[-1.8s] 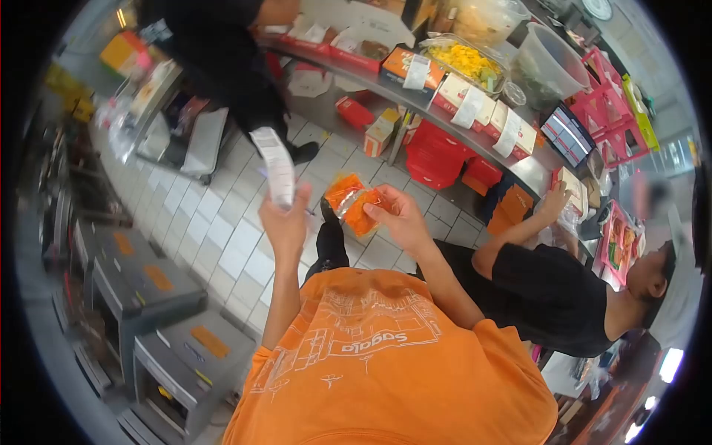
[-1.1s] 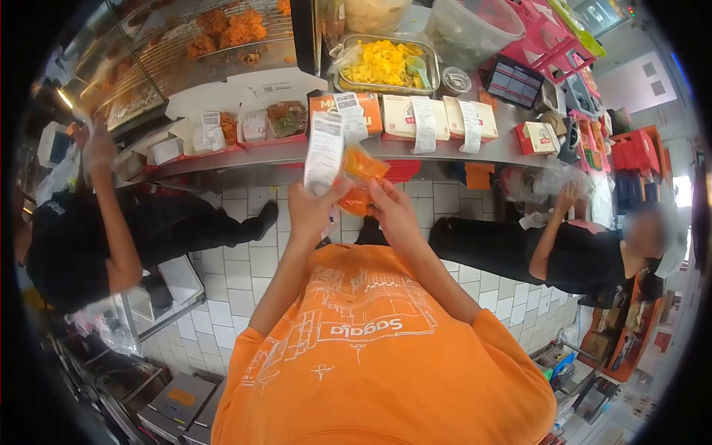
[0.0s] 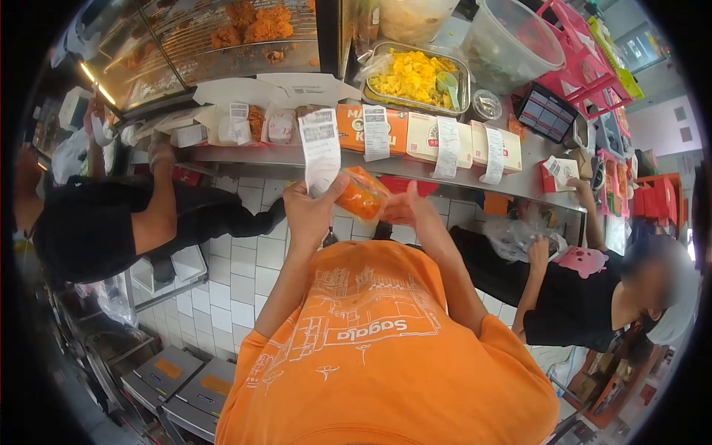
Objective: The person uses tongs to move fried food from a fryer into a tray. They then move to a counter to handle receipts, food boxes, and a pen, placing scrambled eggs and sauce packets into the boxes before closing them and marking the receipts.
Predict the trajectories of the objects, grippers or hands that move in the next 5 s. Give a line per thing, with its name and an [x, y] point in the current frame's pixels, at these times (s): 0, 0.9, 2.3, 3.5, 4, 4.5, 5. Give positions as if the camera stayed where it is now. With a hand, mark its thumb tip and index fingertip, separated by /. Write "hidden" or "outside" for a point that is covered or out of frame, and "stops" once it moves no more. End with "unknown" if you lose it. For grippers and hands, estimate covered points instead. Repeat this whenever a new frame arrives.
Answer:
long white receipt: [320, 150] [341, 202] [218, 134] [218, 124] [216, 129] [203, 120] [210, 111]
orange sauce packets: [362, 194] [385, 206] [345, 123] [314, 113] stops
purple pen: [345, 180] [327, 174] [245, 141] [259, 106] [245, 123] [232, 121] [227, 117]
left hand: [351, 181]/[345, 182] [336, 207]/[333, 198] [189, 136]/[225, 106] [226, 138]/[222, 116] [230, 137]/[217, 106] [220, 131]/[204, 97] [225, 130]/[210, 91]
right hand: [400, 185]/[383, 198] [400, 185]/[398, 184] [303, 110]/[305, 107] [236, 138]/[252, 137] [234, 124]/[226, 114] [225, 126]/[216, 114] [221, 121]/[210, 111]

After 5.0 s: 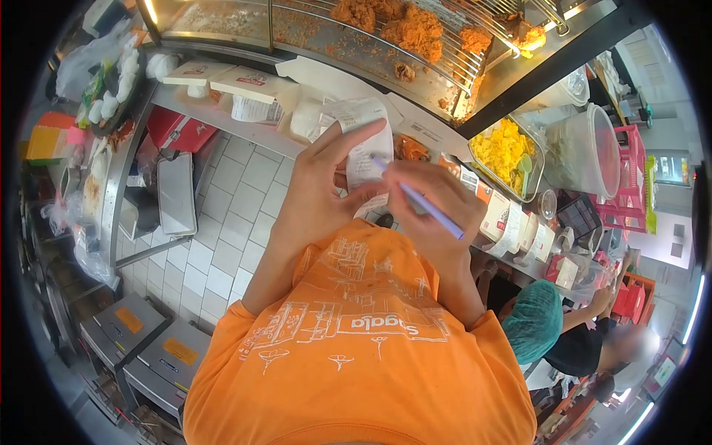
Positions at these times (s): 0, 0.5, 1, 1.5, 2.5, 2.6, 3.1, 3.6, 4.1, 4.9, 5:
long white receipt: [368, 150] [398, 173] [425, 217] [482, 277] [535, 274] [541, 277] [434, 225] [478, 240] [487, 255] [496, 254] [495, 254]
purple pen: [418, 198] [480, 191] [506, 253] [514, 278] [558, 258] [565, 259] [446, 179] [503, 222] [503, 229] [512, 232] [530, 232]
red food box with round logo: [407, 148] [407, 148] [407, 148] [407, 148] [407, 148] [407, 148] [428, 172] [477, 198] [477, 199] [486, 204] [496, 205]
orange food box with receipt: [467, 180] [467, 180] [467, 180] [467, 180] [515, 223] [519, 226] stops
cream food box with receipt: [505, 221] [505, 221] [505, 221] [505, 221] [538, 245] [543, 249] stops
cream food box with receipt: [536, 239] [536, 239] [536, 239] [536, 239] [561, 259] [565, 262] stops
left hand: [381, 188]/[383, 124] [398, 217]/[417, 151] [356, 153]/[351, 167] [398, 197]/[390, 205] [492, 228]/[481, 215] [496, 232]/[487, 219] [373, 182]/[367, 184] [400, 183]/[407, 187] [420, 200]/[418, 203] [453, 192]/[461, 169] [471, 185]/[479, 160]
right hand: [395, 187]/[396, 174] [452, 181]/[440, 173] [442, 204]/[441, 206] [512, 270]/[505, 273] [555, 259]/[561, 256] [561, 262]/[568, 262] [451, 189]/[456, 182] [502, 220]/[503, 221] [503, 228]/[506, 231] [512, 227]/[516, 233] [530, 223]/[535, 225]

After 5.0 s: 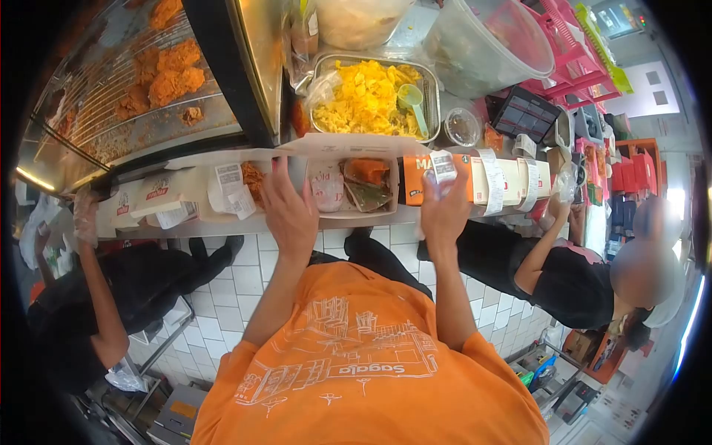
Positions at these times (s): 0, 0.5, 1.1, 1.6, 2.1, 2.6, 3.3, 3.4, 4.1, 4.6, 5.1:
long white receipt: [403, 231] [386, 235] [374, 249] [387, 242] [433, 277] [423, 272] [408, 264] [406, 263] [335, 184] [354, 191] [358, 182]
purple pen: [432, 185] [408, 192] [389, 211] [408, 196] [408, 237] [376, 228] [394, 231] [427, 219] [375, 224] [374, 220] [316, 199]
red food box with round logo: [350, 185] [344, 189] [342, 199] [347, 197] [350, 201] [348, 197] [348, 195] [348, 193] [356, 194] [364, 192] [365, 186]
left hand: [305, 181]/[288, 153] [304, 197]/[302, 171] [312, 216]/[311, 185] [304, 203]/[311, 176] [345, 237]/[347, 185] [343, 227]/[363, 203] [355, 235]/[364, 199] [356, 231]/[361, 194] [347, 163]/[339, 145] [361, 214]/[360, 179] [267, 240]/[268, 238]
right hand: [425, 173]/[436, 171] [405, 196]/[413, 182] [380, 213]/[394, 186] [389, 205]/[394, 181] [410, 254]/[414, 215] [381, 232]/[378, 198] [400, 236]/[395, 204] [401, 234]/[406, 203] [357, 227]/[360, 232] [368, 227]/[376, 213] [321, 215]/[323, 189]

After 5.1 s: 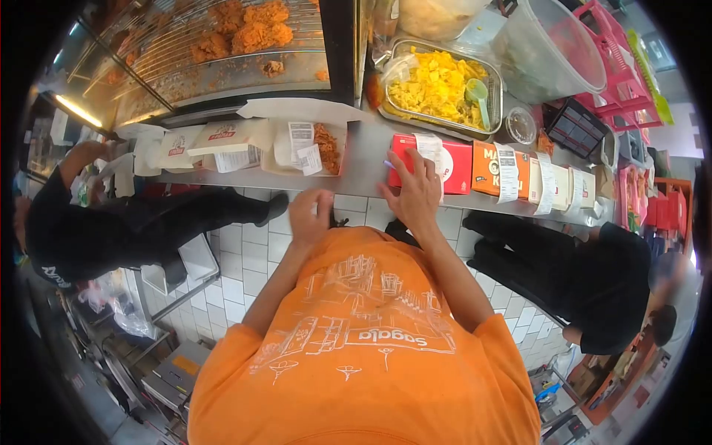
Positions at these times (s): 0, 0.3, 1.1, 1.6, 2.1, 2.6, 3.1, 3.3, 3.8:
long white receipt: [431, 156] [465, 168] [479, 169] stops
purple pen: [389, 165] [422, 168] [383, 174] [368, 210] [440, 195] [462, 192] [482, 188] [482, 190] [505, 202]
red food box with round logo: [431, 165] [454, 166] [475, 166] stops
curled white receipt: [305, 147] [305, 147] [304, 143] [342, 168] [412, 187] [458, 166] [453, 178] [458, 177] [454, 142]
left hand: [331, 198]/[331, 197] [290, 193]/[295, 193] [303, 148]/[296, 137] [340, 179]/[338, 160] [366, 181]/[366, 162] [449, 148]/[438, 128] [462, 177]/[451, 167] [458, 170]/[455, 165] [461, 164]/[466, 129]
right hand: [391, 181]/[398, 156] [420, 184]/[427, 158] [369, 175]/[377, 163] [345, 212]/[354, 198] [399, 205]/[404, 198] [461, 189]/[453, 183] [467, 191]/[454, 178] [469, 190]/[452, 186] [475, 205]/[489, 179]

